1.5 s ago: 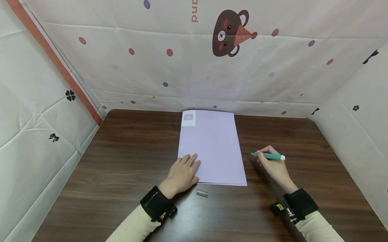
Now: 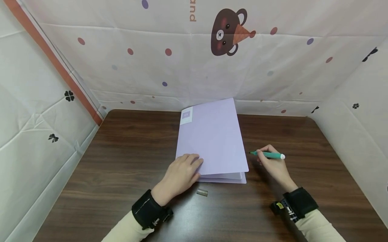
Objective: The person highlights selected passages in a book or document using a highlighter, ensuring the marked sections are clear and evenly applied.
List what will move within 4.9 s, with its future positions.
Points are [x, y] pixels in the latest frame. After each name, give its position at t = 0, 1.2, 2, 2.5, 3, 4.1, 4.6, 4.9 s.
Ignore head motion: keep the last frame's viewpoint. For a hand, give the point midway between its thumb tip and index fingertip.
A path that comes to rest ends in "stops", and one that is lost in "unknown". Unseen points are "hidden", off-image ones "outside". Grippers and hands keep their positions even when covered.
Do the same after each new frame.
green highlighter: [268, 155] [268, 155] [268, 155] [268, 155] [268, 155] [271, 144] [265, 142] [260, 143]
clear highlighter cap: [202, 192] hidden hidden hidden hidden hidden hidden [201, 176]
left hand: [202, 168] [207, 195] [206, 196] [206, 193] [206, 192] unknown
right hand: [261, 153] [261, 153] [261, 153] [260, 153] [261, 153] [261, 141] [255, 139] [249, 141]

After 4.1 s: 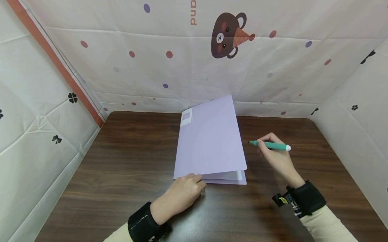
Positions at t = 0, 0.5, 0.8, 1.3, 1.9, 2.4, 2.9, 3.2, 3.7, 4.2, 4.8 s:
green highlighter: [270, 145] [265, 143] [259, 143] [247, 145] [230, 153] [225, 155] [222, 152] [219, 152] [220, 153] [221, 152] [223, 151]
clear highlighter cap: hidden hidden [202, 177] [199, 166] [198, 157] [198, 154] [200, 152] [199, 152] [199, 153] stops
right hand: [261, 142] [254, 140] [249, 142] [236, 145] [219, 153] [213, 154] [211, 151] [210, 151] [209, 152] [212, 151] [213, 151]

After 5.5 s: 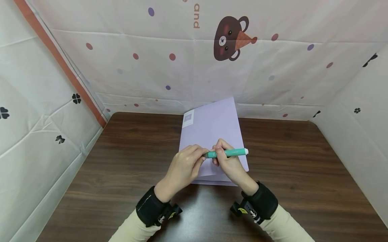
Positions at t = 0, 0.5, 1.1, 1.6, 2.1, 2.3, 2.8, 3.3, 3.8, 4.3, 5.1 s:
green highlighter: [226, 153] [226, 155] [239, 149] [266, 139] [273, 140] [269, 146] [266, 154] [263, 155] [261, 157] [260, 156] [258, 156]
clear highlighter cap: [206, 155] [206, 157] [217, 153] [242, 145] [258, 154] [261, 162] [264, 170] stops
left hand: [209, 156] [209, 159] [206, 159] [196, 159] [188, 159] [186, 158] stops
right hand: [216, 152] [216, 154] [230, 147] [259, 135] [273, 138] [270, 144] [266, 152] [262, 153] stops

